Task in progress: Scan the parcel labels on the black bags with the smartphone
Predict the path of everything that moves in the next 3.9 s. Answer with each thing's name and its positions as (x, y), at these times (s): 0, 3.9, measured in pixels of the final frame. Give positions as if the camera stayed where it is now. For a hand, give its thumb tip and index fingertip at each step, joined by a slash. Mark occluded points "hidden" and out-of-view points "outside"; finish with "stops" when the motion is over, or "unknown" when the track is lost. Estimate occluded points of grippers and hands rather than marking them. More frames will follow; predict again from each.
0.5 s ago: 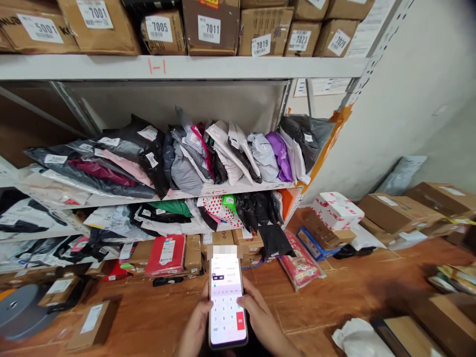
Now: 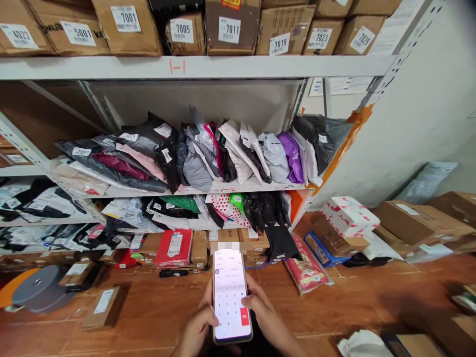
black plastic parcel bag: (255, 210) (271, 204)
left hand: (217, 319)/(226, 269) (277, 211)/(276, 206)

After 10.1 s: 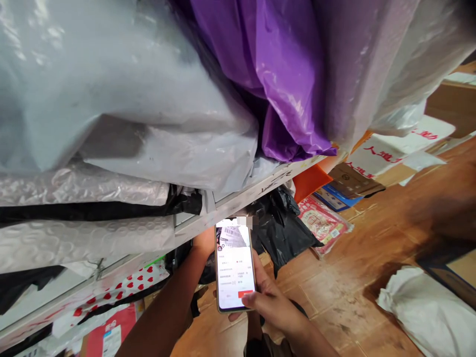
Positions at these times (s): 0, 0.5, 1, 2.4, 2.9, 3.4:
smartphone: (235, 263) (248, 271) (275, 285) hidden outside (301, 273)
black plastic parcel bag: hidden (214, 263) (228, 249) (231, 241) (245, 242) (233, 245)
right hand: (241, 299)/(235, 247) (254, 308)/(253, 249) (282, 318)/(277, 269) unknown

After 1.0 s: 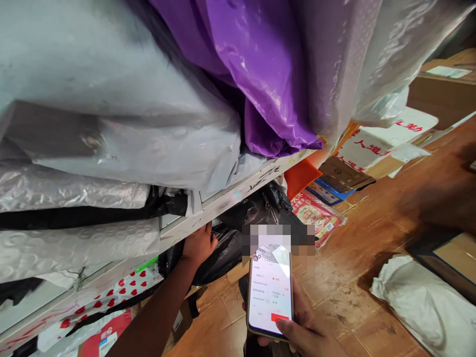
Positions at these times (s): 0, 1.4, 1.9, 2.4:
smartphone: (270, 283) hidden outside (295, 268)
black plastic parcel bag: (223, 248) (226, 240) (239, 240) (229, 245)
left hand: (212, 234)/(210, 218) (201, 227)/(210, 222) (251, 193)/(244, 187) (248, 189)/(242, 177)

